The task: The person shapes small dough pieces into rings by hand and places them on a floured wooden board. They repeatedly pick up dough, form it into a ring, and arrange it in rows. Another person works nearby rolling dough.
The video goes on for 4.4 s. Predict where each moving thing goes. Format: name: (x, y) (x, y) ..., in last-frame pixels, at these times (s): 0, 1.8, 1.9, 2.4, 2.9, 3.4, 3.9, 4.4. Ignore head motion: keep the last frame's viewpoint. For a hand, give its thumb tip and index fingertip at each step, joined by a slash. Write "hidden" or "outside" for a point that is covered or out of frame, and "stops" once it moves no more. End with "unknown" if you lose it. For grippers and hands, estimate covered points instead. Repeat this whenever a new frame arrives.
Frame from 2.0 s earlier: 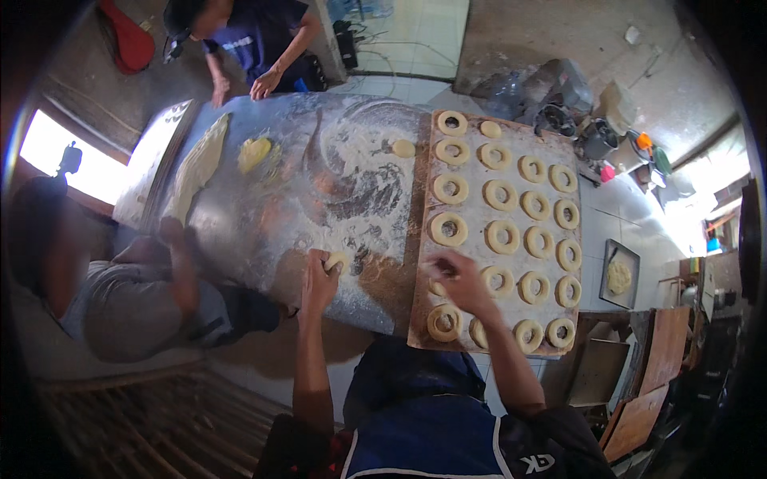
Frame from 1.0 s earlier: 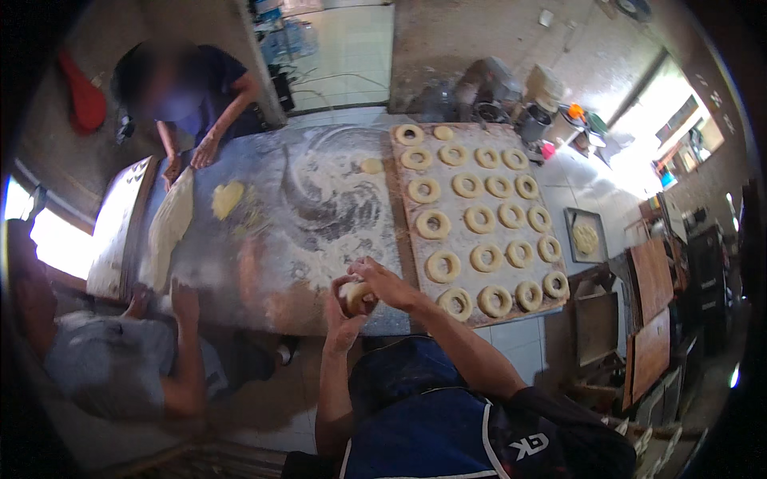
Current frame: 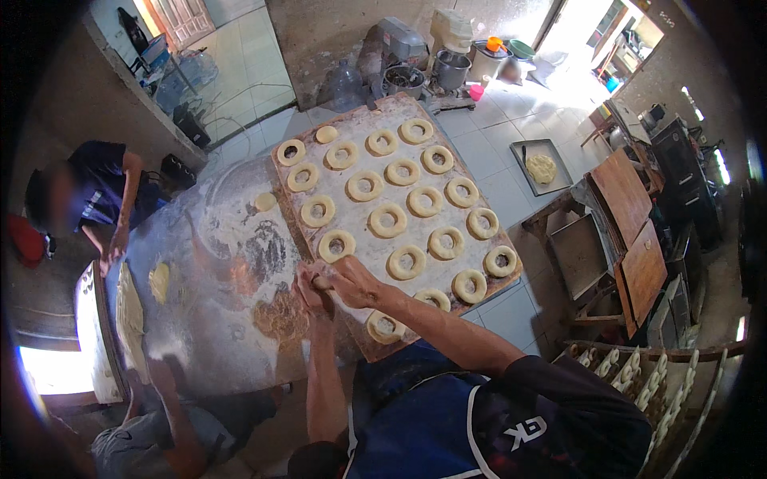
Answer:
pale dough piece: (321, 281) (373, 143) (372, 141) (367, 197) (367, 192) (387, 154) (378, 141) (378, 141)
left hand: (302, 268)/(312, 276) (367, 147)/(362, 137) (373, 144)/(365, 137) (339, 185)/(353, 186) (343, 175)/(355, 186) (360, 141)/(369, 151) (367, 145)/(358, 141) (322, 140)/(311, 133)
right hand: (323, 280)/(328, 276) (384, 147)/(383, 131) (383, 150)/(381, 135) (368, 169)/(372, 198) (367, 165)/(385, 195) (383, 138)/(390, 155) (403, 127)/(405, 110) (389, 154)/(379, 147)

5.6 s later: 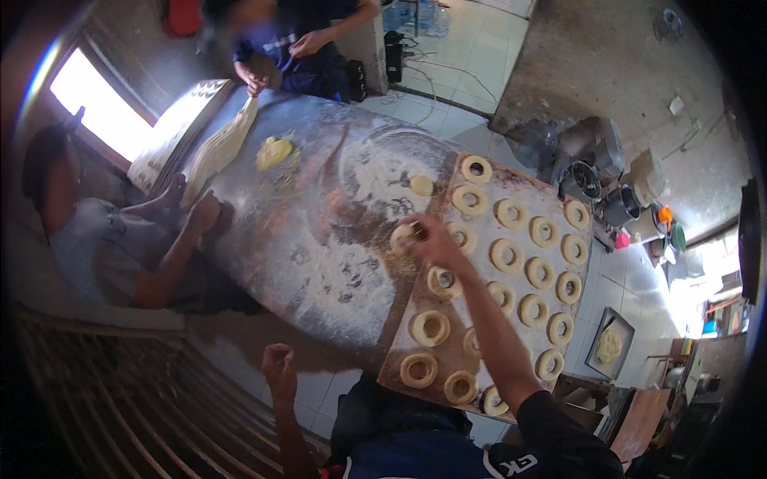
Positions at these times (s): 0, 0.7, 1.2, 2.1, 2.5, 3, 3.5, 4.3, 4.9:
pale dough piece: (406, 237) (327, 286) (320, 300) (373, 304) (412, 284) (482, 239) (514, 171) (518, 182) (518, 182)
pale dough piece: (421, 186) (421, 186) (421, 186) (421, 186) (421, 186) (421, 186) (421, 186) (410, 189) (395, 240)
left hand: (292, 352)/(289, 349) (327, 294)/(330, 286) (326, 300)/(330, 295) (359, 281)/(370, 290) (397, 258)/(411, 271) (461, 216)/(471, 225) (498, 154)/(489, 153) (409, 187)/(398, 177) (387, 237)/(388, 228)
right hand: (409, 242)/(407, 222) (332, 292)/(335, 276) (324, 309)/(338, 277) (376, 283)/(371, 302) (416, 272)/(419, 290) (488, 224)/(490, 247) (523, 175)/(533, 171) (542, 288)/(547, 275) (397, 252)/(400, 237)

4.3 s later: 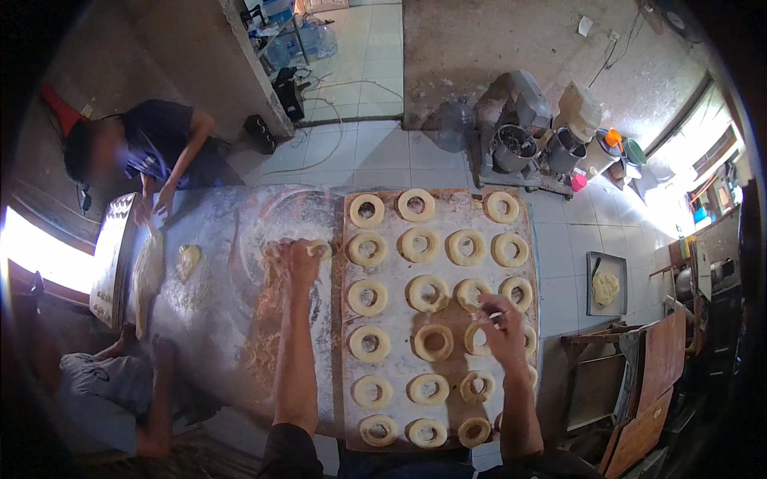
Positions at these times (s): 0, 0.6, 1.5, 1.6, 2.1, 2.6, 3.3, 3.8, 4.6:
pale dough piece: (318, 250) (300, 329) (263, 371) (275, 375) (327, 358) (385, 328) (458, 199) (458, 207) (464, 203)
left hand: (317, 248)/(304, 240) (292, 328)/(293, 315) (243, 371)/(249, 356) (248, 361)/(258, 356) (301, 339)/(315, 353) (367, 305)/(381, 315) (431, 176)/(424, 174) (454, 200)/(450, 188) (335, 421)/(338, 424)
right hand: (478, 316)/(479, 299) (306, 340)/(306, 321) (269, 351)/(280, 364) (274, 358)/(281, 376) (318, 356)/(333, 369) (387, 326)/(394, 338) (471, 204)/(476, 202) (537, 274)/(548, 250) (540, 391)/(540, 390)

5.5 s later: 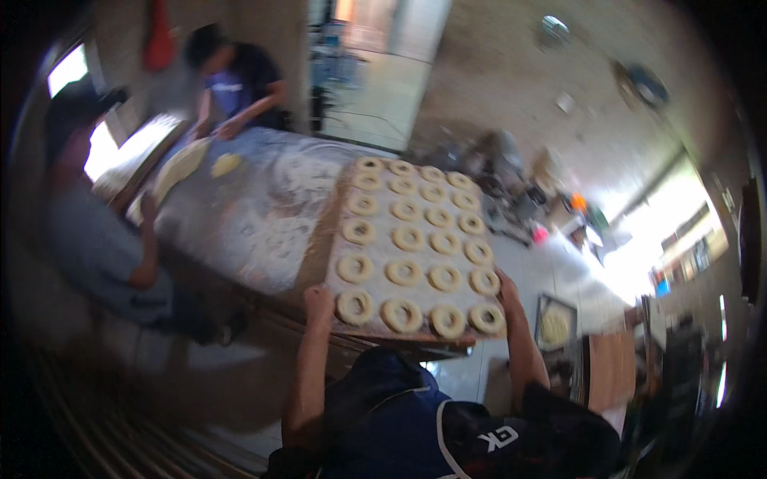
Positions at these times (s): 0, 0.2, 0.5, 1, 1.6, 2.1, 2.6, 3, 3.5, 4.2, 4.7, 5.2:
pale dough piece: (433, 193) (418, 175) (341, 191) (305, 389) (378, 468) outside outside outside hidden hidden hidden hidden
pale dough piece: (401, 169) (374, 151) (281, 167) (247, 420) outside hidden hidden hidden hidden hidden hidden hidden
pale dough piece: (433, 175) (412, 151) (323, 149) (247, 365) (350, 476) outside hidden hidden hidden hidden hidden hidden
floured wooden board: (417, 242) (406, 235) (365, 243) (354, 390) (415, 439) (397, 464) (380, 476) (373, 477) outside outside hidden hidden
left hand: (324, 287)/(330, 295) (327, 312)/(334, 313) (333, 379)/(333, 378) (441, 464)/(435, 464) (504, 427)/(503, 423) (485, 430)/(483, 422) (456, 448)/(456, 442) (459, 437)/(445, 439) outside outside (439, 398)/(444, 394) (349, 327)/(343, 322)
right hand: (494, 270)/(485, 266) (497, 261)/(488, 254) (455, 230)/(437, 239) (424, 295)/(402, 317) (397, 389)/(400, 396) (332, 419)/(339, 424) (313, 434)/(327, 437) (344, 410)/(341, 413) (323, 476)/(322, 478) outside (408, 417)/(396, 419) (385, 315)/(376, 305)

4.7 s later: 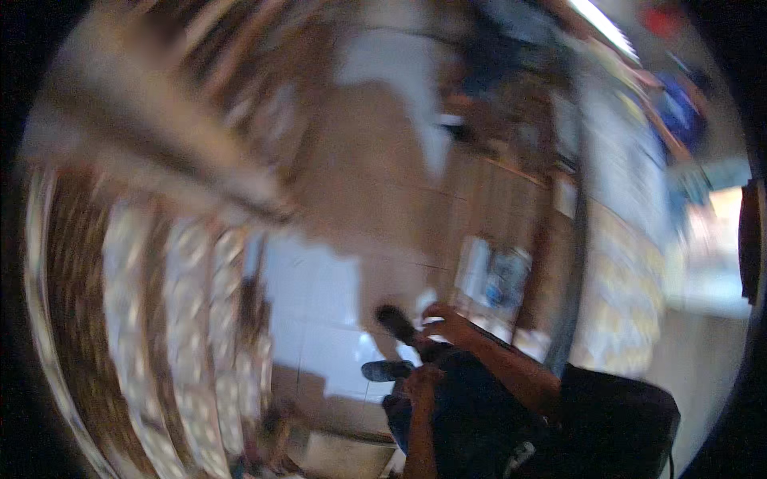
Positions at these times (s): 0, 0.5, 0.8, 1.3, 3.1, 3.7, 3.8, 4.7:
pale dough piece: hidden (589, 271) (578, 227) (590, 162) (599, 148) stops
pale dough piece: hidden hidden (566, 314) (574, 252) (613, 222) (613, 237) (612, 235) (594, 234)
left hand: (429, 367)/(431, 371) (573, 246)/(577, 238) (572, 227)/(581, 215) (590, 171)/(595, 163) (628, 206)/(617, 214) (624, 219)/(613, 229) (621, 215)/(612, 228) (598, 209)/(592, 213)
right hand: (420, 333)/(415, 317) (580, 288)/(585, 276) (567, 263)/(576, 252) (594, 251)/(598, 247) (632, 224)/(612, 222) (634, 237)/(616, 239) (632, 239)/(611, 241) (611, 237)/(601, 242)

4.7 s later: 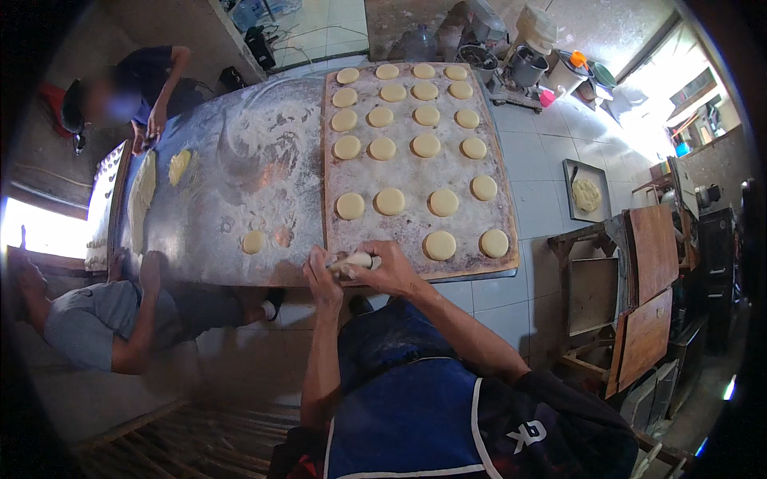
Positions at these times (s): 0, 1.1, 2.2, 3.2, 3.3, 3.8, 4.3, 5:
pale dough piece: (350, 206) (355, 211) (247, 217) stops
pale dough piece: (389, 201) (372, 229) (286, 219) (330, 210) (337, 215) (358, 226) (346, 214) (349, 213)
left hand: (324, 252)/(328, 250) (354, 219)/(348, 205) (281, 219)/(283, 205) (316, 195)/(330, 201) (324, 193)/(336, 200) (342, 204)/(352, 213) (328, 202)/(330, 204) (330, 207)/(324, 198)
right hand: (354, 261)/(359, 256) (368, 234)/(374, 219) (287, 230)/(289, 205) (330, 196)/(335, 215) (334, 203)/(340, 215) (356, 217)/(356, 211) (347, 220)/(354, 209) (442, 257)/(452, 243)

